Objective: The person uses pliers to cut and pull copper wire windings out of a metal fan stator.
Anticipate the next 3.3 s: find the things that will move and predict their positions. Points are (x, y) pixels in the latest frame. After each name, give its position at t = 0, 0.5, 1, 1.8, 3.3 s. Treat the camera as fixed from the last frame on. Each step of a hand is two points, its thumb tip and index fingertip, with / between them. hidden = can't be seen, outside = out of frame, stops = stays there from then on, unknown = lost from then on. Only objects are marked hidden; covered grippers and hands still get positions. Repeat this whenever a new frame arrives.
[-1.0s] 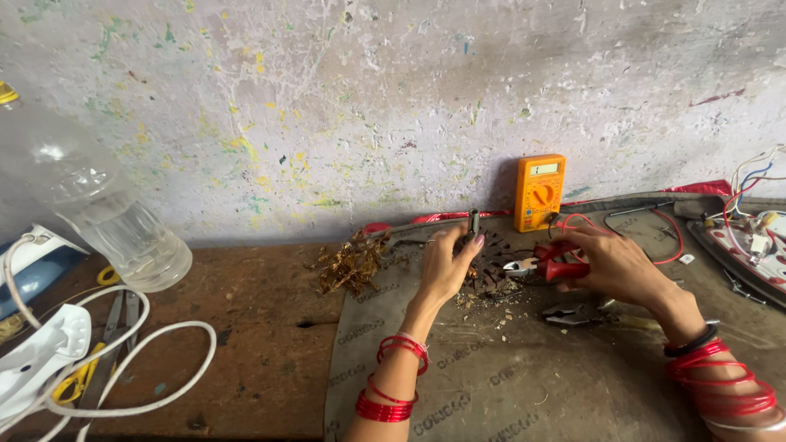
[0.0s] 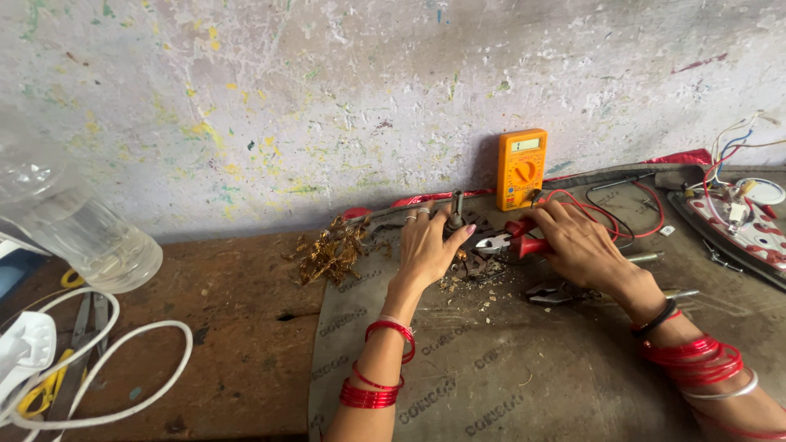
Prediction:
left hand: (473, 227)/(454, 222) (471, 230)/(439, 211) (474, 230)/(449, 216) (471, 223)/(449, 215) (471, 225)/(456, 218)
right hand: (547, 252)/(528, 212) (558, 240)/(533, 202) (553, 248)/(523, 205) (534, 260)/(514, 224) (536, 243)/(517, 215)

